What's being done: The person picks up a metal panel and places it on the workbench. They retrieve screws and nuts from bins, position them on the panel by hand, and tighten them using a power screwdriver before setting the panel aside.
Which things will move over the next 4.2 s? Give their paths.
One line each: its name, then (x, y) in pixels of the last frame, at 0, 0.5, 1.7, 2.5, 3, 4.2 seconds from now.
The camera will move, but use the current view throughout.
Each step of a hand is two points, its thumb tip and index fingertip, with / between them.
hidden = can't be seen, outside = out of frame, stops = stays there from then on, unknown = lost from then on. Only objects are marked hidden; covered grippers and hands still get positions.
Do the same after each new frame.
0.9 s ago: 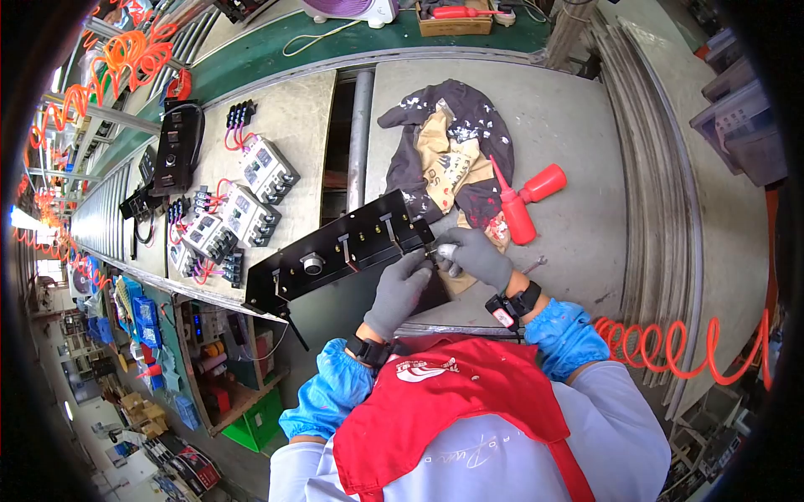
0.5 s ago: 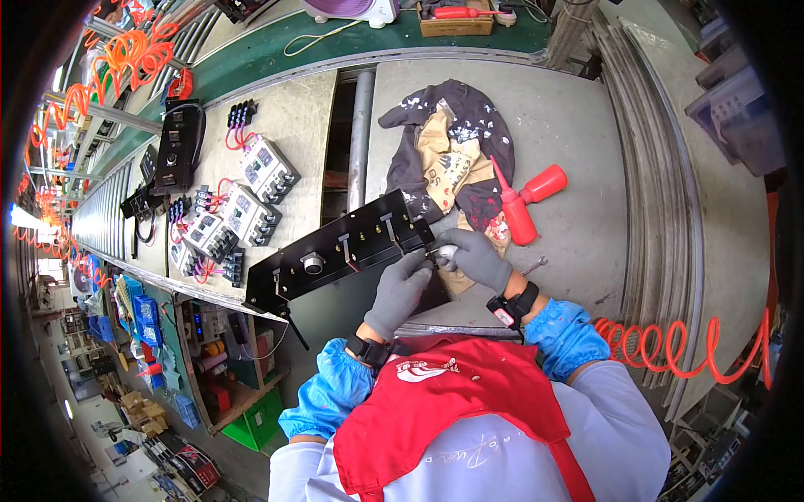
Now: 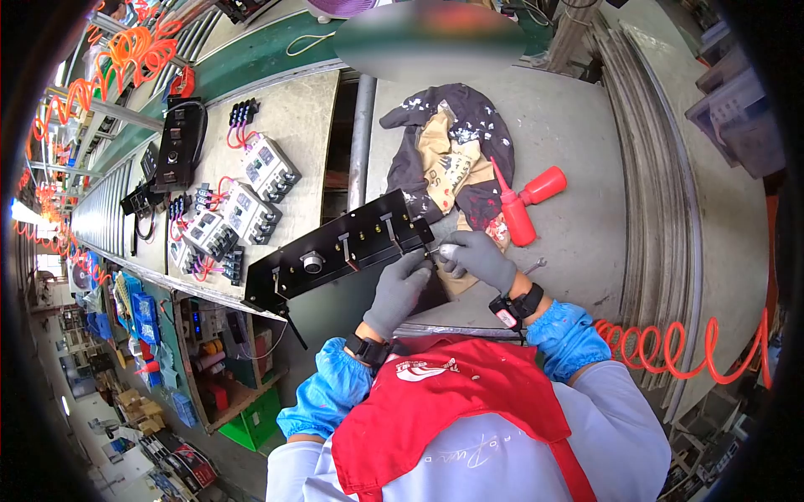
left hand: (426, 272)/(424, 254) (426, 273)/(423, 253) (358, 326)/(363, 311) (296, 322)/(276, 316) (287, 318)/(275, 318) (290, 318)/(273, 309)
right hand: (443, 251)/(440, 252) (445, 252)/(437, 246) (442, 236)/(440, 239) (451, 229)/(450, 234) (433, 250)/(433, 251) (439, 248)/(437, 252)

